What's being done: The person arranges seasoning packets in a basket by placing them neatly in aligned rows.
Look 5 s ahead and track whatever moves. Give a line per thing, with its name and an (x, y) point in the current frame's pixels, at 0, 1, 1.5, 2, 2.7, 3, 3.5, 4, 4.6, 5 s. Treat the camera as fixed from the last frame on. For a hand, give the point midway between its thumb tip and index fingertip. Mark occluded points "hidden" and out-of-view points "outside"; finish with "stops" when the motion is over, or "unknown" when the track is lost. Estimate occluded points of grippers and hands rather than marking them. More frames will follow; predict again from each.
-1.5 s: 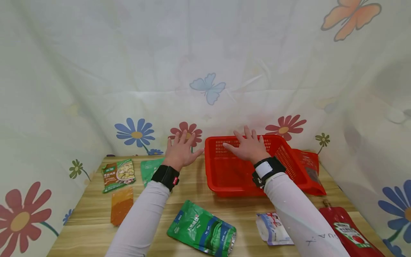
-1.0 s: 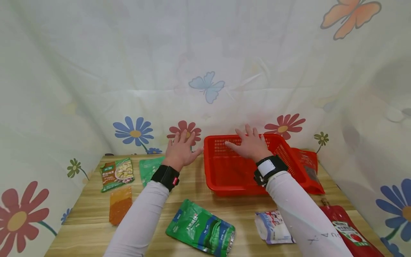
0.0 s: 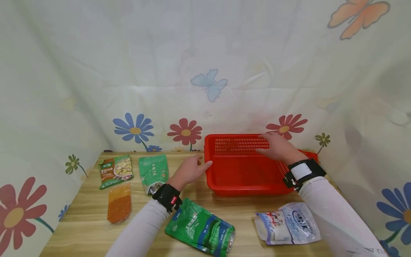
red plastic basket: (253, 164) (253, 164) (253, 164) (246, 164) (229, 164) (222, 164) (215, 163) stops
left hand: (211, 159) (213, 160) (210, 160) (205, 160) (188, 160) (182, 160) (175, 159) stops
right hand: (259, 144) (292, 157) (292, 157) (287, 156) (271, 156) (265, 156) (259, 155) stops

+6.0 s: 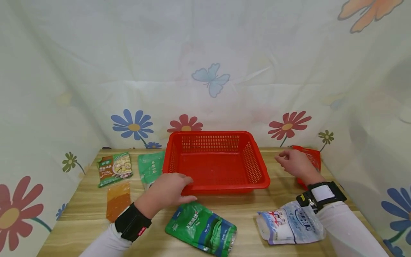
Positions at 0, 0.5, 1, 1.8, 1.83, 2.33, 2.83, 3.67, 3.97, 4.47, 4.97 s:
red dried chili packet: (312, 163) (312, 163) (312, 163) (303, 167) (303, 167) (303, 166) (301, 165) (302, 162) (302, 160) (285, 148) (262, 142)
right hand: (277, 157) (279, 159) (293, 163) (307, 169) stops

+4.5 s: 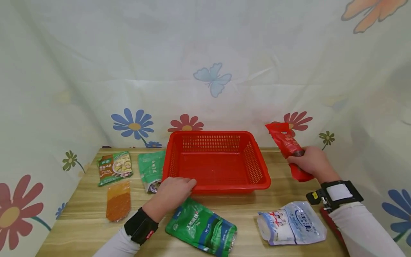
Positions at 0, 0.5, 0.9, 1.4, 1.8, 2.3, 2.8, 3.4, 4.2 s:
red dried chili packet: (290, 151) (266, 147) (251, 150) (236, 152) (227, 153) (218, 154) (212, 158) (210, 157) (217, 172)
left hand: (195, 190) (197, 190) (199, 191) (209, 187) (221, 175) (229, 161) (226, 157) (225, 158) (225, 167)
right hand: (294, 158) (271, 156) (259, 158) (248, 161) (240, 163) (230, 165) (224, 169) (223, 170) (227, 168)

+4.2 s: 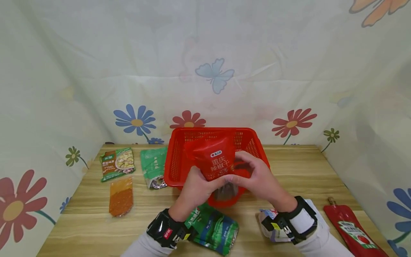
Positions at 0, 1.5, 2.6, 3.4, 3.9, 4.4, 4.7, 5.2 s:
red dried chili packet: (219, 170) (227, 180) (229, 178) (250, 139) (251, 141) (248, 142) stops
left hand: (227, 164) (235, 179) (220, 185) (192, 186) stops
right hand: (229, 166) (225, 169) (230, 154) (253, 123) (253, 131) (248, 132) stops

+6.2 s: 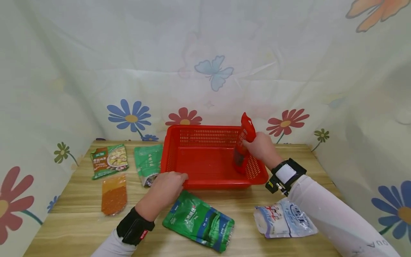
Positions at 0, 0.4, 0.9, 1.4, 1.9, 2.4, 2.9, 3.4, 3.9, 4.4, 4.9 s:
red dried chili packet: (243, 143) (242, 144) (244, 144) (246, 143) (247, 143) (252, 138) stops
right hand: (246, 141) (243, 141) (244, 143) (245, 144) (245, 148) (254, 155) (274, 203) (278, 216) (274, 217) stops

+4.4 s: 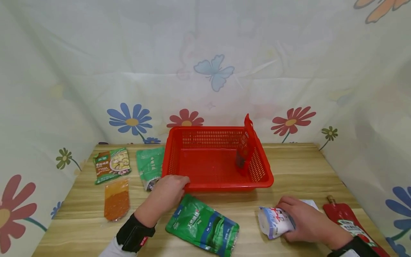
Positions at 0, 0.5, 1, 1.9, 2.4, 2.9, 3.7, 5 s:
white and blue salt pouch: (290, 221) (290, 219) (284, 218) (267, 197) (258, 192) (251, 190) (240, 179) (234, 175)
left hand: (191, 186) (190, 186) (191, 186) (211, 191) (232, 195) (247, 203) (239, 191) (234, 188)
right hand: (277, 221) (279, 219) (275, 220) (259, 206) (250, 203) (242, 204) (236, 188) (239, 154)

